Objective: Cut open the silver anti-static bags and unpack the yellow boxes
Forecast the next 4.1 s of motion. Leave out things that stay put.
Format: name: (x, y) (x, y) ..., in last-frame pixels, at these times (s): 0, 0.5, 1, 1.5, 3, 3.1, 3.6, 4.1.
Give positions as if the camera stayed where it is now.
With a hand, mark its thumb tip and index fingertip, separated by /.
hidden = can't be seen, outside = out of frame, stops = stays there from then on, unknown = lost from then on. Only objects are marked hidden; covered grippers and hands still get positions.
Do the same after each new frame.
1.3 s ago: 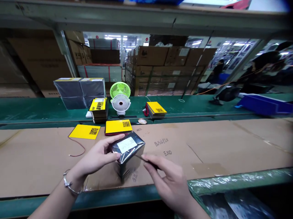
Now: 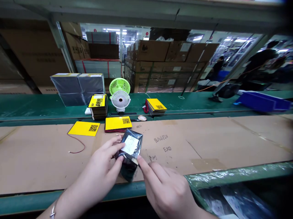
small black-handled blade: (136, 161) (132, 159) (143, 153) (145, 145) (142, 141) stops
left hand: (122, 156)/(128, 144) (122, 155)/(129, 153) (121, 150)/(125, 150) (127, 140)/(131, 141) (128, 136)/(132, 136) stops
right hand: (149, 172)/(138, 157) (148, 169)/(135, 155) (159, 162)/(146, 150) (155, 147)/(145, 142) (154, 142)/(143, 137) stops

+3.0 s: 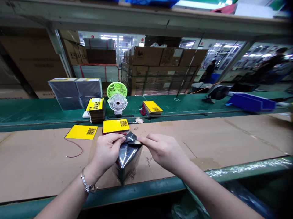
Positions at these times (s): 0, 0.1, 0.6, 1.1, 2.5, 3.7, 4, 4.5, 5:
silver anti-static bag: (128, 156) (127, 156) (127, 157) (128, 157) (128, 153) (129, 152) (129, 151) (125, 152) (126, 149)
small black-handled blade: (137, 142) (138, 141) (138, 141) (138, 141) (141, 157) (137, 168) (148, 162) (157, 161) (157, 161)
left hand: (124, 137)/(128, 137) (124, 138)/(128, 138) (123, 138)/(127, 138) (123, 138)/(127, 138) (127, 139)/(126, 124) (125, 175)/(129, 173) (122, 171)/(125, 172) (122, 164)/(113, 143) unknown
right hand: (149, 143)/(139, 139) (150, 142)/(140, 139) (150, 142)/(139, 138) (149, 142)/(138, 138) (145, 158)/(145, 170) (138, 168)/(140, 168) (152, 163)/(154, 164) (130, 159)/(132, 149) (139, 152)/(134, 149)

